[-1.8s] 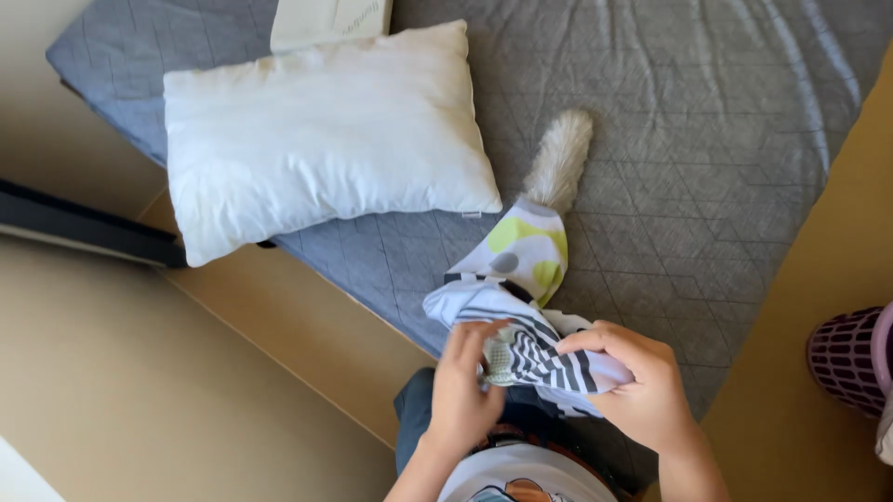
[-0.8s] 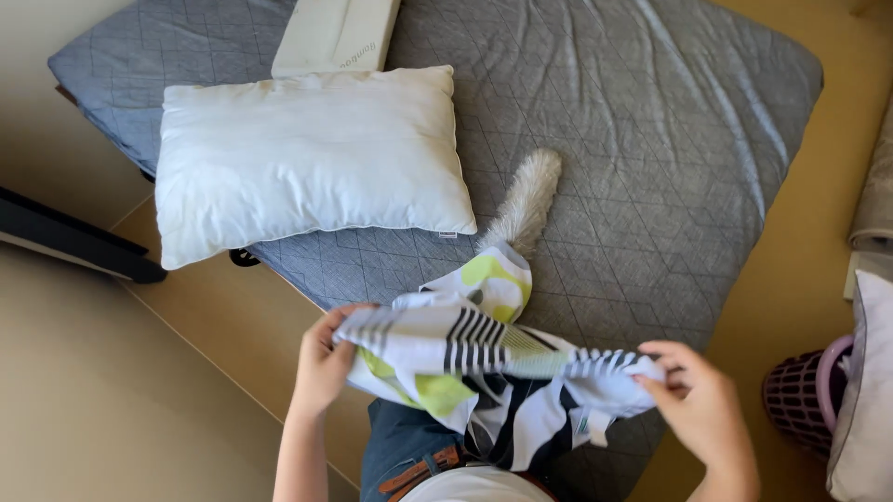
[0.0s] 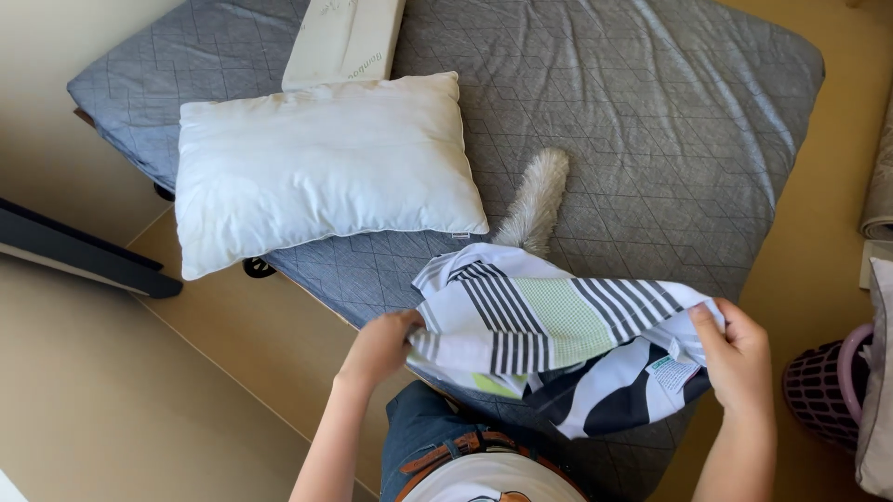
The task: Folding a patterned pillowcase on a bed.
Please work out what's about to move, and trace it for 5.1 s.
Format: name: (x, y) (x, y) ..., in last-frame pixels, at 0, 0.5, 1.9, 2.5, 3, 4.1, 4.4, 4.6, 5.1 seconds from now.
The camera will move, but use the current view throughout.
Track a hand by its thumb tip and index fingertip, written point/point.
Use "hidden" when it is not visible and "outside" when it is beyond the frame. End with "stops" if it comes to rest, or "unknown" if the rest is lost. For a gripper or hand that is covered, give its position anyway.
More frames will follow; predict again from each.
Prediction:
striped and spotted pillowcase: (555, 335) (516, 339) (597, 287) (572, 296) (580, 293) (569, 337) (594, 295) (697, 278) (602, 265)
left hand: (404, 341)/(420, 322) (396, 353)/(384, 361) (446, 374)/(465, 355) (451, 276)/(448, 277) (427, 369)/(426, 365) (421, 410)/(421, 407) (452, 285)/(456, 283) (438, 232)/(449, 206) (453, 394)/(452, 388)
right hand: (703, 307)/(696, 302) (684, 384)/(686, 350) (737, 459)/(753, 422) (760, 382)/(784, 353) (667, 446)/(665, 442) (661, 499)/(649, 496) (776, 416)/(759, 399) outside (657, 444)/(651, 428)

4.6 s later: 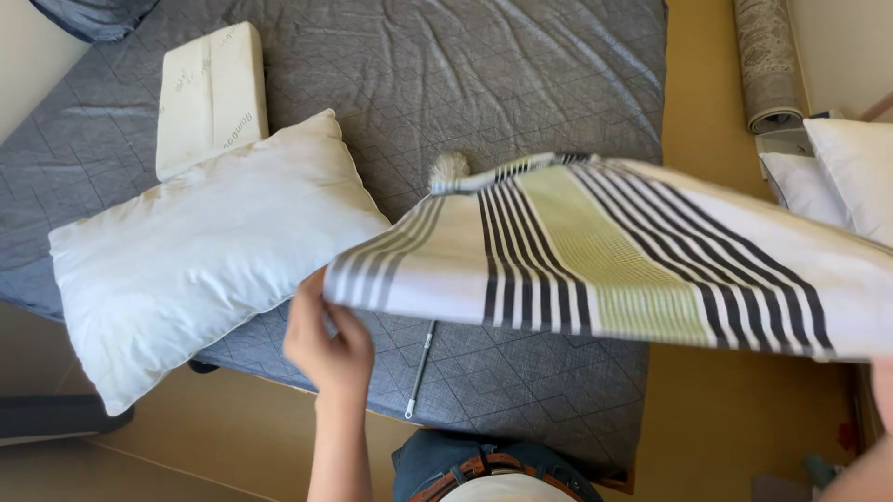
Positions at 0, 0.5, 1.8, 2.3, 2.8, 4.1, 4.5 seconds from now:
striped and spotted pillowcase: (593, 258) (527, 252) (539, 274) (525, 273) (526, 267) (523, 305) (523, 327)
left hand: (336, 292)/(337, 263) (427, 427)/(425, 421) (509, 398)/(503, 355) (529, 413)/(512, 404) (546, 389)/(523, 382) (429, 360)/(448, 339) (448, 387)/(458, 360)
right hand: (878, 313)/(875, 275) (626, 403)/(617, 389) (600, 406)/(589, 387) (561, 413)/(544, 397) (572, 357)/(568, 343) unknown

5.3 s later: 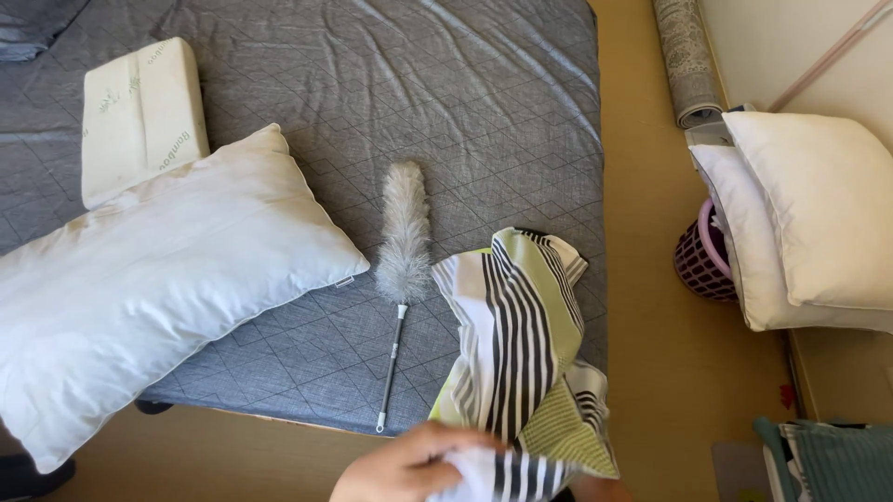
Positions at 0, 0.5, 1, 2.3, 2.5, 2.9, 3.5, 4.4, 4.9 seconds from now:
striped and spotted pillowcase: (522, 365) (527, 347) (483, 364) (454, 400) (453, 400) (450, 335) (453, 400) (465, 399) (465, 387)
left hand: (468, 475)/(504, 457) (526, 420)/(537, 415) (429, 338)/(448, 338) (358, 363)/(390, 348) (354, 366)/(402, 358) (272, 362)/(276, 343) (324, 417)/(323, 410) (371, 335)/(366, 334) (445, 385)/(477, 391)

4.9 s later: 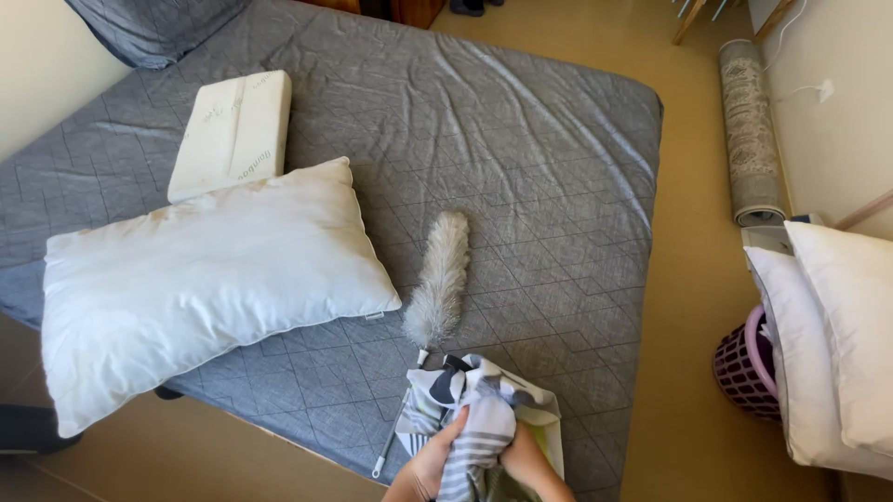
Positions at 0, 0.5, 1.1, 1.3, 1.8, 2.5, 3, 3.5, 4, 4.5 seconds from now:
striped and spotted pillowcase: (481, 418) (476, 422) (492, 393) (525, 382) (459, 382) (453, 374) (458, 372) (455, 378) (455, 375) (451, 371)
left hand: (464, 411)/(494, 424) (521, 456)/(548, 465) (381, 355)/(416, 354) (347, 350)/(360, 337) (362, 354)/(304, 333) (492, 372)/(487, 367) (488, 409)/(493, 395) (460, 393)/(456, 393) (497, 413)/(505, 386) (477, 416)/(489, 406)
right hand: (492, 436)/(490, 414) (465, 459)/(459, 442) (612, 363)/(582, 351) (740, 366)/(723, 348) (635, 349)/(628, 336) (561, 385)/(578, 389) (508, 421)/(522, 421) (541, 414)/(566, 413) (516, 430)/(526, 439) (512, 435)/(538, 435)

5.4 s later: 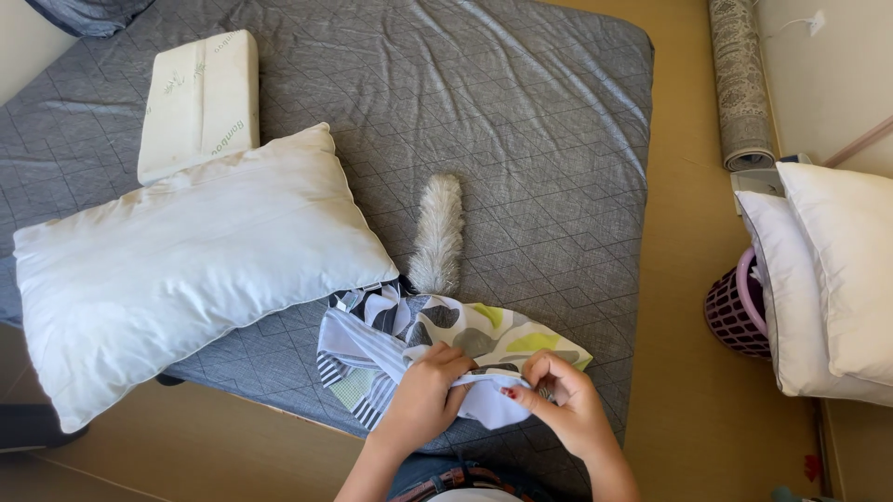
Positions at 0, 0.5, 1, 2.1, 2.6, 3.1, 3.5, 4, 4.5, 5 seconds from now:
striped and spotted pillowcase: (440, 351) (442, 353) (425, 362) (429, 364) (436, 361) (438, 360) (441, 360) stops
left hand: (469, 387)/(474, 375) (491, 401)/(492, 383) (522, 458)/(516, 421) (504, 395)/(494, 390) (499, 439)/(503, 430) (499, 402)/(505, 400) (499, 414)/(504, 408) (519, 449)/(512, 427) (502, 450)/(494, 437) (494, 463)/(494, 456)
right hand: (514, 394)/(533, 392) (539, 401)/(549, 399) (520, 406)/(529, 408) (510, 413)/(508, 395) (520, 413)/(521, 402) (523, 407)/(519, 406) (529, 419)/(522, 413) (530, 420)/(535, 426) (511, 424)/(516, 428) (503, 431)/(509, 420)

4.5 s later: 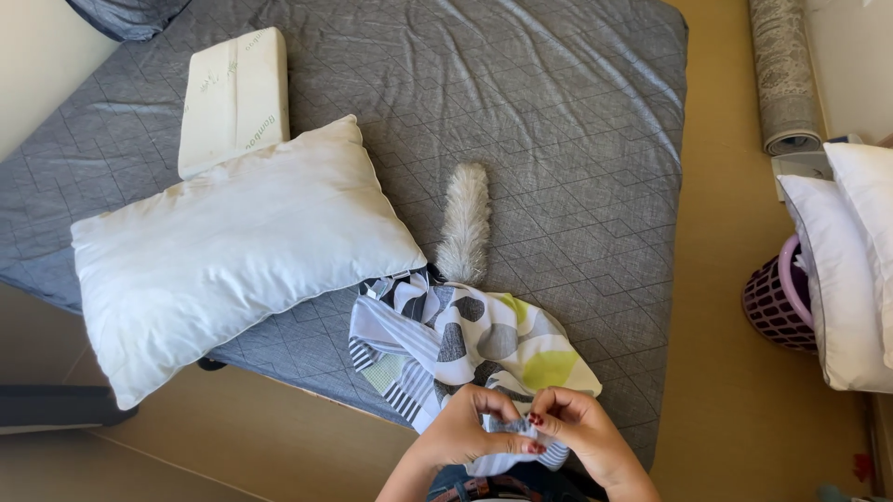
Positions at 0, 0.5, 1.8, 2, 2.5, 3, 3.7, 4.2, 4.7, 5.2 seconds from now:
left hand: (527, 444)/(519, 431) (518, 458)/(519, 451) (500, 401)/(502, 403) (501, 402)/(504, 407) (505, 402)/(505, 409) (518, 404)/(515, 382) (491, 392)/(489, 397) (496, 409)/(491, 398) (470, 392)/(466, 387) (481, 410)/(475, 389)
right hand: (536, 420)/(542, 424) (528, 426)/(534, 415) (535, 402)/(515, 394) (534, 402)/(510, 396) (530, 408)/(516, 405) (538, 401)/(524, 392) (517, 412)/(511, 408) (517, 413)/(510, 411) (499, 417)/(502, 422) (505, 419)/(506, 423)

